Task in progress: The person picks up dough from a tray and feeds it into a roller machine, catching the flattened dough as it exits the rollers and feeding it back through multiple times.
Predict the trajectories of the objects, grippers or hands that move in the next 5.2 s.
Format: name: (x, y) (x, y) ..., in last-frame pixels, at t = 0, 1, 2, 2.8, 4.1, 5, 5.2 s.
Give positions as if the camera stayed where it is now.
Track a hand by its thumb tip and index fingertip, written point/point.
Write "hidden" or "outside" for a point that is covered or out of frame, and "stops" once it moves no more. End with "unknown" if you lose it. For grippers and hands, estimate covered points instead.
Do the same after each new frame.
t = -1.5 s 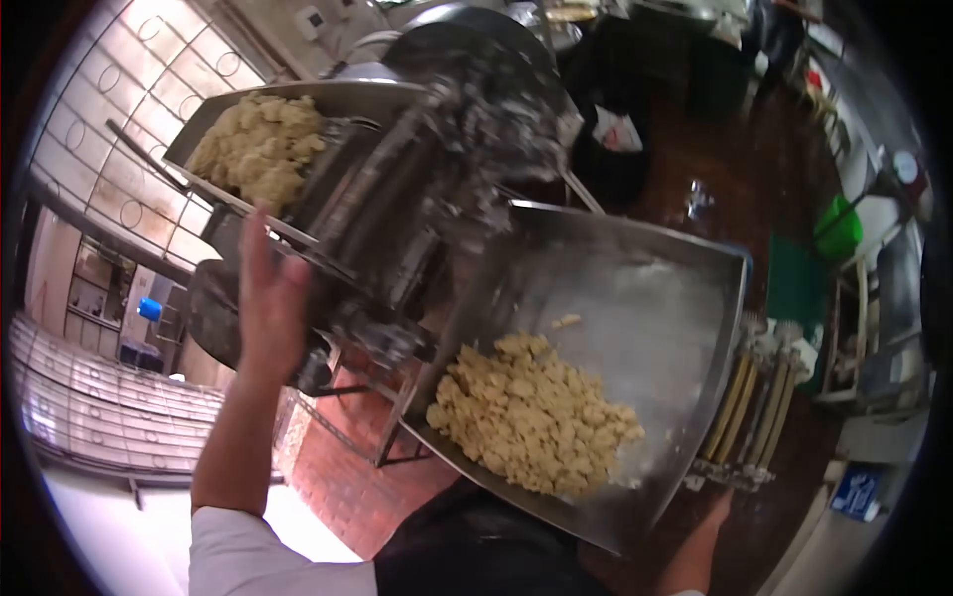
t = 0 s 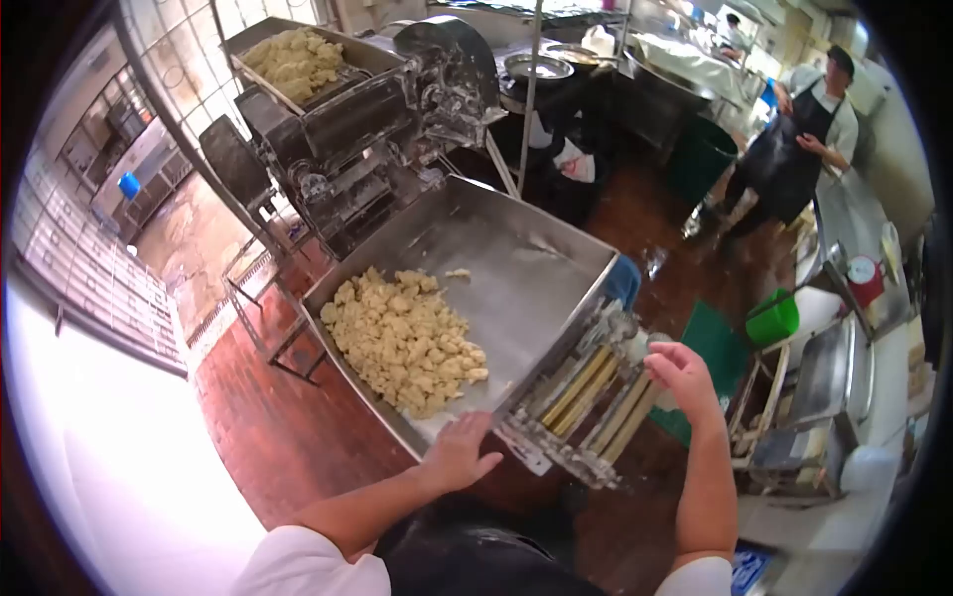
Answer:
left hand: (495, 451)/(481, 409) (614, 370)/(572, 379) (649, 358)/(638, 388) (694, 382)/(692, 411) (607, 551)/(601, 555) outside (363, 590)/(353, 586)
right hand: (655, 352)/(651, 343) (729, 228)/(717, 227) (430, 25)/(440, 22) (552, 94)/(554, 91) (656, 285)/(644, 258) unknown

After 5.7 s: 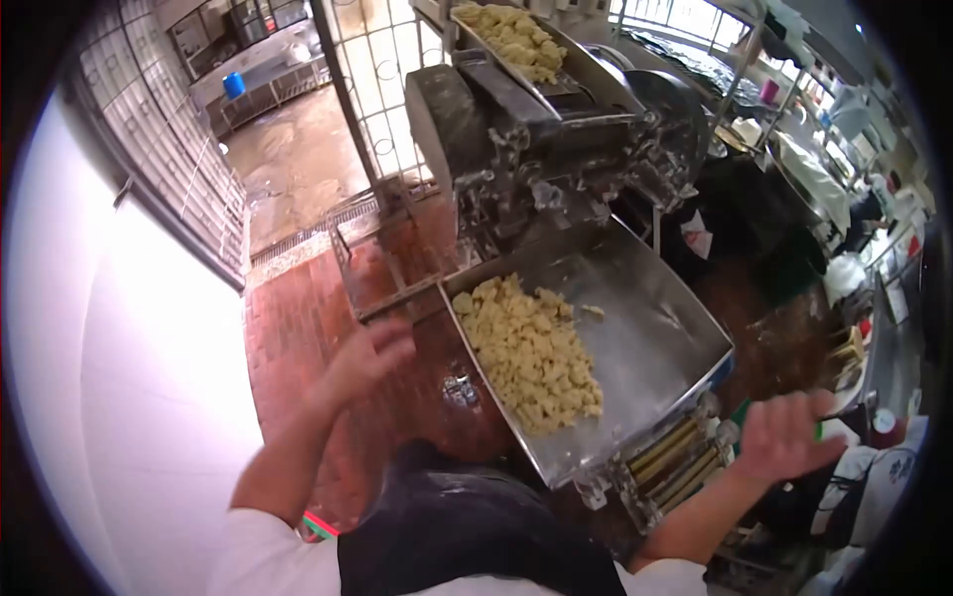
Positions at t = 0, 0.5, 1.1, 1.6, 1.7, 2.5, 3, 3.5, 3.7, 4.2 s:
heap of yellow dough lumps: (514, 40) (514, 40) (505, 24) (511, 35) (515, 33) (534, 32) (520, 43) (520, 38) (527, 34) (533, 33)
left hand: (409, 335)/(406, 315) outside (550, 47)/(539, 47) (557, 35)/(544, 23) (565, 43)/(550, 34) (582, 76)/(571, 78) (533, 26)/(509, 23) (559, 53)/(541, 57) (575, 63)/(556, 68) (589, 64)/(573, 70)
right hand: (840, 436)/(829, 403) (653, 211)/(631, 202) (618, 210)/(603, 207) (604, 184)/(590, 181) (596, 181)/(581, 176) (587, 140)/(568, 124) (588, 146)/(573, 131) stops

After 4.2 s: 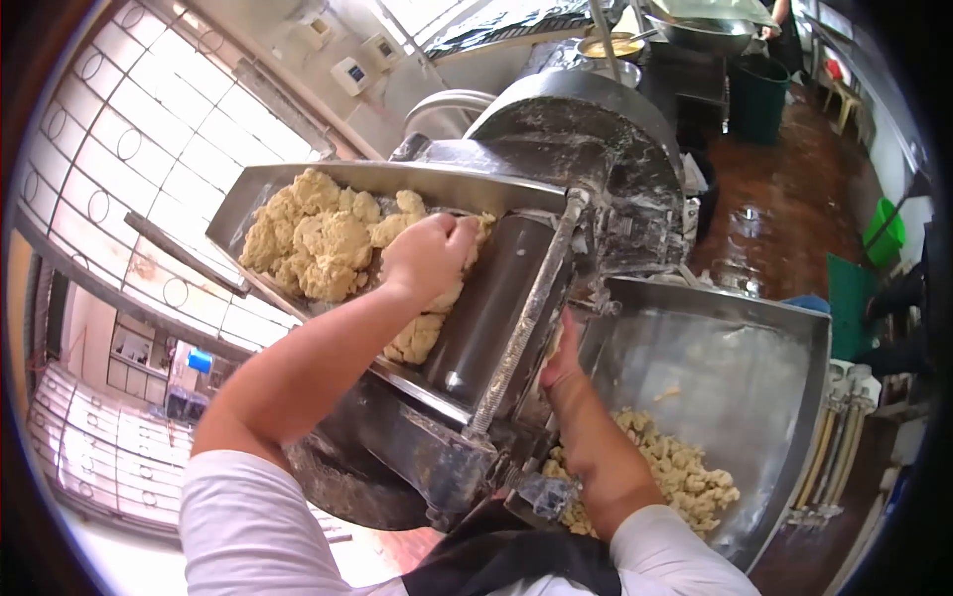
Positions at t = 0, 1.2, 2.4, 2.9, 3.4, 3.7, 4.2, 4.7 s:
heap of yellow dough lumps: (354, 253) (359, 266) (356, 248) (334, 240) (326, 238) (330, 244) (326, 237) (319, 235)
folded dough sheet: hidden (549, 362) (563, 331) (555, 332) (564, 329) (571, 332) (567, 345) (564, 316)
left hand: (462, 212)/(451, 233) (415, 209)/(412, 234) (428, 194)/(426, 203) (465, 225)/(464, 241) (464, 229)/(449, 246) (330, 185)/(326, 192) (328, 208)/(316, 213) (321, 208)/(310, 211)
right hand: (561, 300)/(524, 300) (578, 310)/(545, 300) (577, 300)/(550, 292) (568, 295)/(536, 284) (580, 310)/(552, 292) (590, 312)/(561, 292) (593, 313)/(565, 291) (575, 307)/(551, 288)

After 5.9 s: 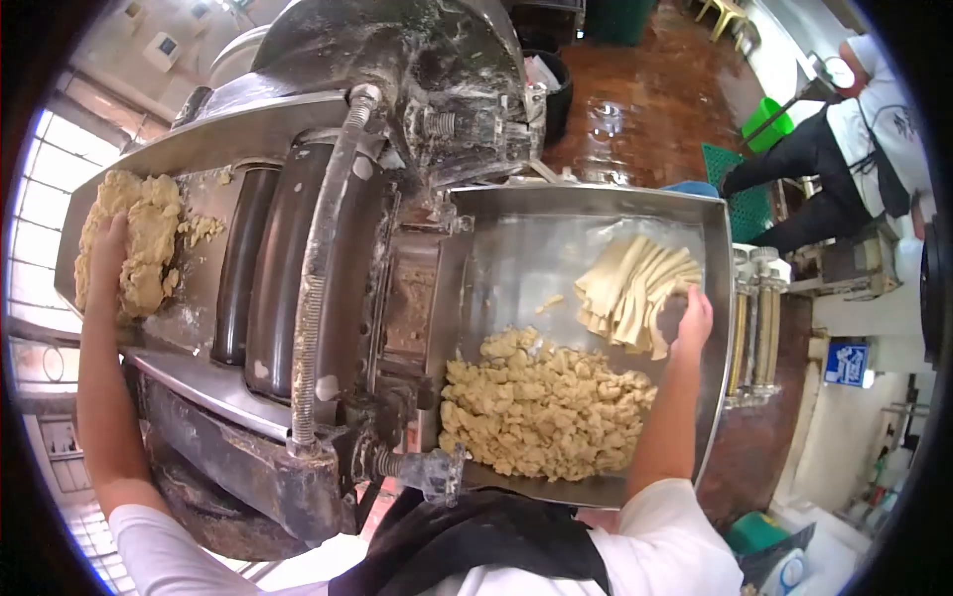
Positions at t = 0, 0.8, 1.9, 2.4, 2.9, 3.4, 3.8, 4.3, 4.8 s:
heap of yellow dough lumps: (134, 243) (176, 268) (146, 270) (173, 246) (170, 253) (167, 239) (186, 236) stops
folded dough sheet: (633, 292) (654, 303) stops
left hand: (127, 210)/(129, 210) (209, 206)/(195, 201) (263, 200)/(242, 188) (177, 204)/(179, 235) (252, 223)/(195, 217) (245, 163)/(215, 171) (242, 142)/(188, 136) (223, 137)/(191, 159) (235, 137)/(194, 154)
right hand: (694, 288)/(695, 290) (586, 317)/(586, 307) (379, 237)/(335, 256) (370, 240)/(337, 249) (394, 233)/(343, 251) (405, 237)/(354, 246) (406, 242)/(355, 247) (405, 233)/(356, 235) (408, 231)/(365, 233)

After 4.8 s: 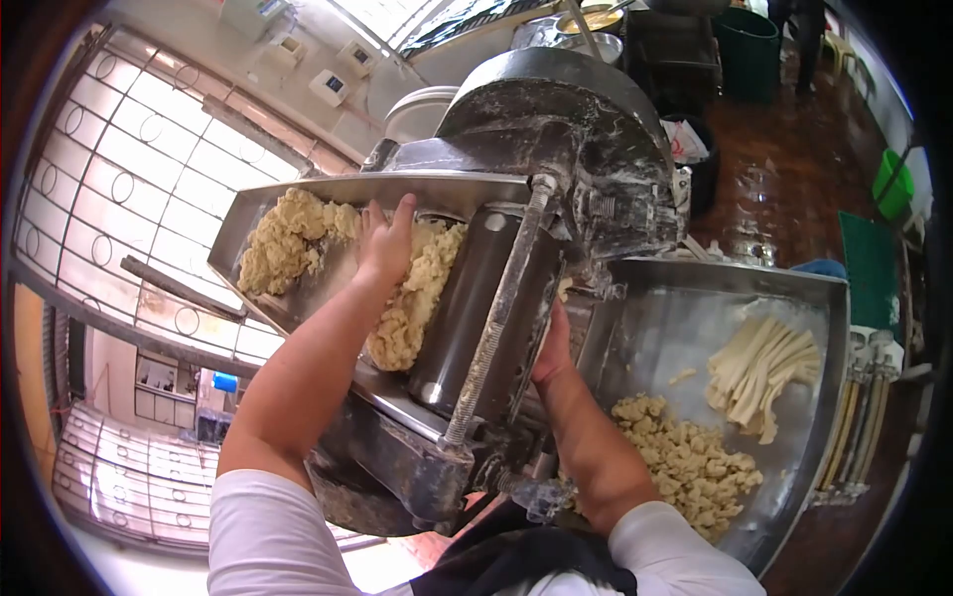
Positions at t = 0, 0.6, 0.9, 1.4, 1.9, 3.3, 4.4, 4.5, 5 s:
heap of yellow dough lumps: (365, 268) (363, 267) (366, 270) (370, 267) (360, 269) (292, 245) stops
folded dough sheet: hidden hidden hidden (532, 394) (540, 365) (556, 340) (564, 338) (559, 333) (575, 343)
left hand: (409, 196)/(369, 201) (412, 194)/(393, 205) (421, 194)/(423, 211) (425, 186)/(441, 199) (410, 185)/(426, 195) (454, 215)/(434, 249) (430, 237)/(424, 247) (426, 229)/(422, 237) (408, 210)/(400, 217)
right hand: (550, 289)/(515, 287) (541, 285)/(504, 287) (529, 282)/(500, 286) (544, 285)/(510, 283) (559, 284)/(519, 277) (574, 290)/(541, 274) (563, 292)/(536, 279) (559, 291)/(532, 277) (588, 297)/(564, 278)

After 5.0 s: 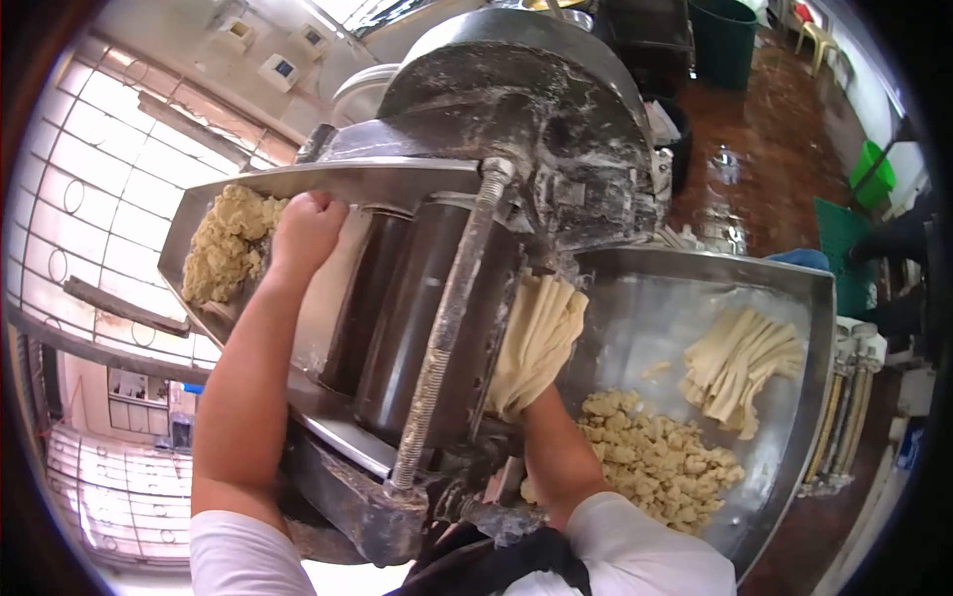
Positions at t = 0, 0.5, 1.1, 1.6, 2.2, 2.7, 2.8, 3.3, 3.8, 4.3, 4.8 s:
heap of yellow dough lumps: (228, 241) (228, 241) (228, 241) (228, 241) (228, 241) (240, 242) (230, 257) (247, 266) (139, 366) (268, 246) (255, 277)
folded dough sheet: (536, 343) (621, 335) (731, 354) stops
left hand: (338, 200)/(332, 207) (312, 192)/(308, 203) (315, 193)/(305, 199) (332, 207)/(312, 204) (136, 253)/(148, 241) (218, 230)/(230, 226) (210, 241)/(226, 239) (206, 264)/(228, 261) (75, 344)/(82, 303) (253, 176)/(258, 190) (329, 275)/(301, 220)
right hand: (551, 292)/(522, 271) (678, 301)/(652, 272) (773, 338)/(759, 330) (784, 400)/(778, 396) (675, 577)/(711, 535) (624, 593)/(656, 563) (633, 581)/(663, 552) (585, 573)/(616, 548) (650, 531)/(674, 500) (729, 439)/(728, 424) (573, 314)/(545, 325)

